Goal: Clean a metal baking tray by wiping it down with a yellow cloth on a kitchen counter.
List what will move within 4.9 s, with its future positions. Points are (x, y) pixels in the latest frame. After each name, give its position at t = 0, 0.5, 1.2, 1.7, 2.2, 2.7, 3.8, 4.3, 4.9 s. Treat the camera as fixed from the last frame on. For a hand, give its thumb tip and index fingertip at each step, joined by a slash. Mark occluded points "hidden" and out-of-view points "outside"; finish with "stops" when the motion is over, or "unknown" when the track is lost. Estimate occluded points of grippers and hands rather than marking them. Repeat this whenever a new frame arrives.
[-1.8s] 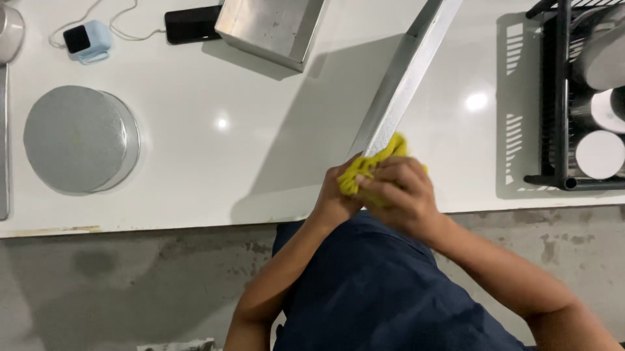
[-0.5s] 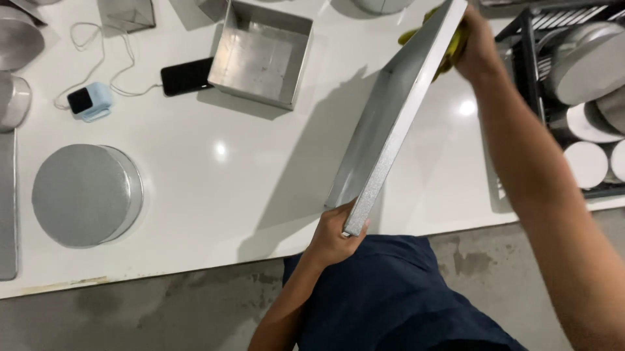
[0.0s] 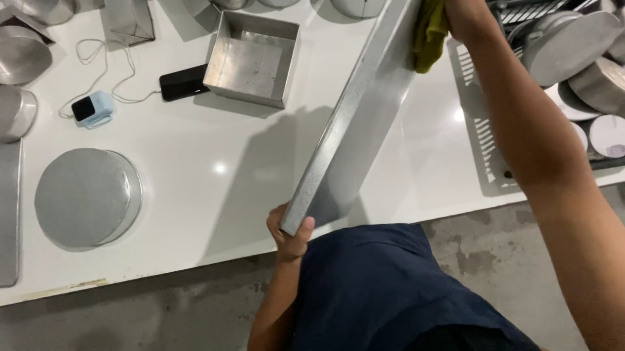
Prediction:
large rectangular metal baking tray: (359, 112) (372, 117) (387, 114) (366, 97) (392, 84) (388, 90) (382, 71) (348, 88) (355, 90)
yellow cloth: (430, 34) (431, 39) (435, 49) (417, 46) (359, 139) (450, 18) (364, 99) (335, 122) (341, 133)
left hand: (307, 221)/(306, 217) (363, 203)/(345, 155) (367, 185)/(357, 186) (346, 176)/(337, 185) (358, 188)/(346, 166) (368, 183)/(355, 193) (342, 181)/(331, 168) (330, 181)/(326, 170) (333, 182)/(328, 173)

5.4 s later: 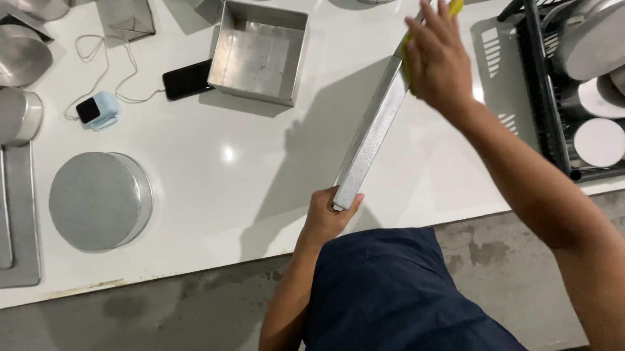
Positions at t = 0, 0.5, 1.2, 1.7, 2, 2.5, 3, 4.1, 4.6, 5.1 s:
large rectangular metal baking tray: (383, 109) (383, 103) (400, 109) (407, 128) (397, 149) (421, 176) (441, 170) (394, 149) (346, 145) (316, 165)
yellow cloth: (414, 51) (405, 102) (391, 182) (452, 85) (451, 93) (466, 56) (518, 104) (423, 106) (369, 198) (387, 181)
left hand: (361, 196)/(352, 206) (357, 199)/(349, 208) (364, 204)/(362, 199) (356, 231)/(355, 206) (343, 264)/(343, 237) (348, 333)/(359, 276) (422, 241)/(397, 191) (392, 275)/(371, 182) (304, 234)/(313, 197) (292, 239)/(254, 197)

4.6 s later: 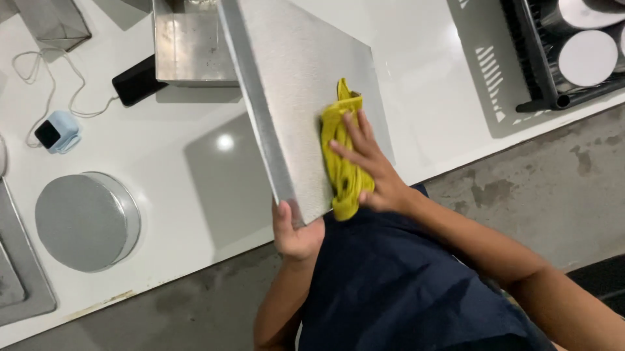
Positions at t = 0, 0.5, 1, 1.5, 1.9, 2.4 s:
large rectangular metal baking tray: (308, 102) (275, 134) (291, 124) (283, 144) (318, 158) (308, 158)
yellow cloth: (344, 156) (375, 128) (299, 186) (379, 111) (235, 88) (368, 83)
left hand: (280, 209)/(287, 167) (261, 220)/(221, 181) (245, 223)/(235, 181) (274, 232)/(228, 193) (297, 245)/(252, 198) (292, 252)/(249, 209)
right hand: (352, 202)/(332, 153) (372, 152)/(370, 126) (324, 234)/(302, 200) (374, 127)/(375, 104) (240, 102)/(222, 62) (369, 83)/(364, 76)

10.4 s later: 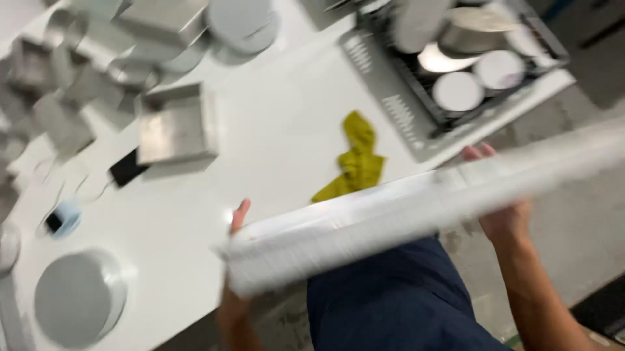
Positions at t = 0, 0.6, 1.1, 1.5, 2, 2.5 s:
large rectangular metal baking tray: (415, 210) (621, 301) (619, 241) outside outside outside
left hand: (247, 276)/(229, 249) (568, 160)/(563, 138) (597, 111)/(589, 117) (607, 78)/(590, 89) outside outside
right hand: (534, 178)/(474, 155) outside outside outside outside outside

